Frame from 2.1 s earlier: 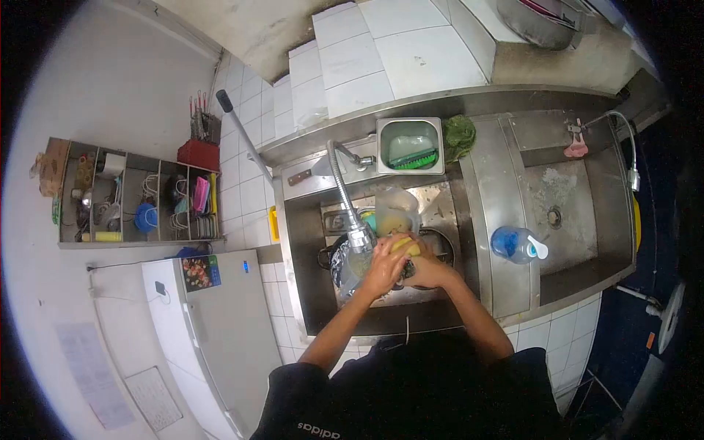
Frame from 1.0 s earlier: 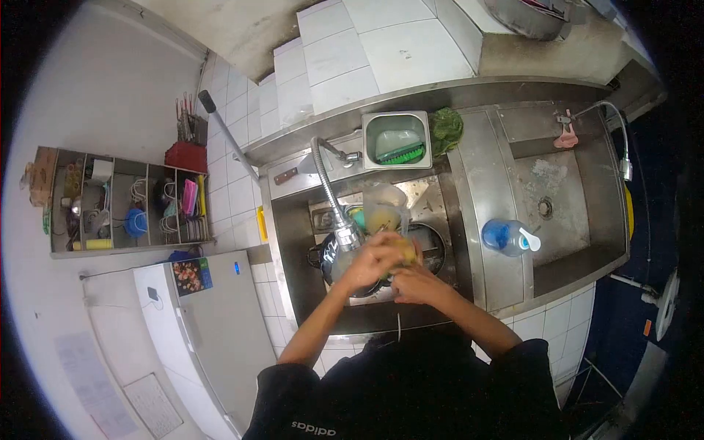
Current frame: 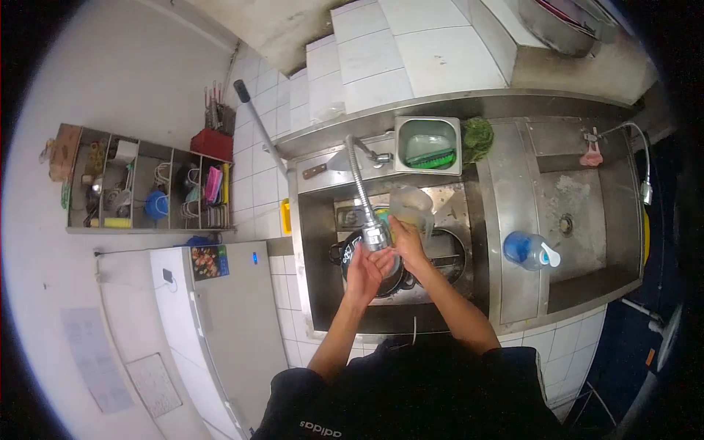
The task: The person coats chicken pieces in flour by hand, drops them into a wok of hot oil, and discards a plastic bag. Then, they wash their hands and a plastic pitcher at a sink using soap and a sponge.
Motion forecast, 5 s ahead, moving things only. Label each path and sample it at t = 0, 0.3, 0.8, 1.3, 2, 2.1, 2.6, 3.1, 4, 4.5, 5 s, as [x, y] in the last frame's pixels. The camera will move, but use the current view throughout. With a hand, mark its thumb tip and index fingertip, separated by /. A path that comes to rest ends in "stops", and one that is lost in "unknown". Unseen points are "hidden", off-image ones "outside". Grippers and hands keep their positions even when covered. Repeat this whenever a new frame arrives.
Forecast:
yellow and green sponge: [405, 229] [389, 253] hidden hidden [411, 238] [401, 245] [412, 232] [415, 228] [420, 220] [421, 143] [421, 143]
left hand: [359, 240]/[385, 237] [372, 226]/[382, 223] [362, 211]/[372, 203] [372, 225]/[380, 220] [360, 200]/[375, 194] [372, 197]/[388, 193] [369, 183]/[377, 180] [387, 196]/[395, 193] [368, 218]/[379, 228] [356, 213]/[392, 195] [383, 230]/[385, 228]
right hand: [390, 216]/[385, 224] [389, 221]/[377, 226] [385, 198]/[374, 210] [409, 194]/[396, 193] [398, 232]/[401, 226] [392, 235]/[397, 230] [405, 220]/[409, 221] [408, 202]/[416, 203] [424, 194]/[425, 196] [394, 227]/[399, 203] [382, 224]/[371, 226]

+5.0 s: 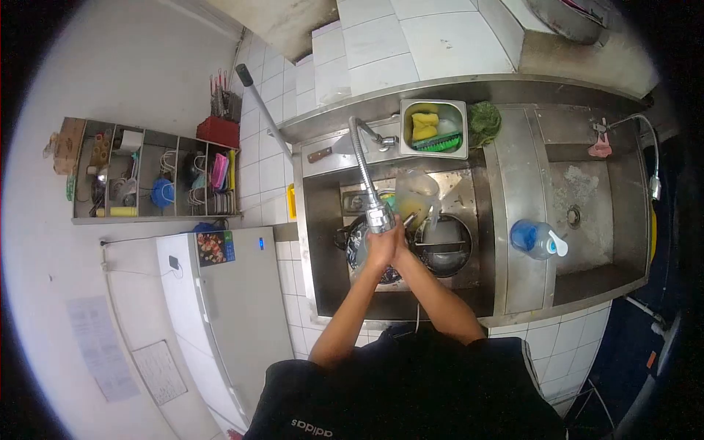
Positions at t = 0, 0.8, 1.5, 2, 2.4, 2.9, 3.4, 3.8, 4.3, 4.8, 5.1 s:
left hand: [387, 214]/[390, 212] [406, 240]/[402, 217] [385, 206]/[403, 208] [394, 236]/[397, 226] [395, 236]/[400, 232] [391, 230]/[394, 222] [390, 232]/[393, 219] [388, 217]/[393, 207] [392, 230]/[394, 214] [376, 216]/[386, 204] [374, 202]/[393, 190]
right hand: [387, 208]/[376, 210] [399, 186]/[399, 197] [390, 208]/[385, 219] [421, 206]/[399, 228] [420, 206]/[402, 229] [413, 199]/[393, 227] [412, 197]/[397, 227] [415, 196]/[391, 213] [429, 198]/[395, 218] [393, 208]/[379, 203] [369, 230]/[377, 195]

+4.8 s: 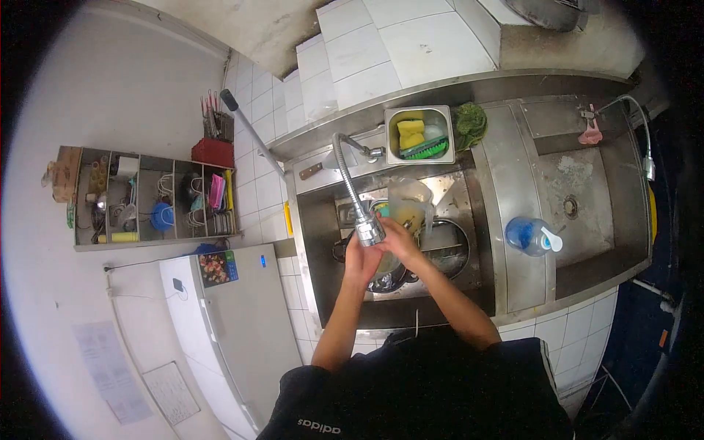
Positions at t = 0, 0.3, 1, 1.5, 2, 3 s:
left hand: [368, 229]/[377, 215] [363, 215]/[382, 201] [341, 196]/[365, 202] [354, 207]/[389, 192] [409, 231]/[398, 209] [370, 234]/[394, 228]
right hand: [384, 219]/[370, 216] [361, 243]/[366, 209] [399, 250]/[382, 223] [379, 228]/[378, 218] [401, 204]/[386, 211] [340, 179]/[351, 195]

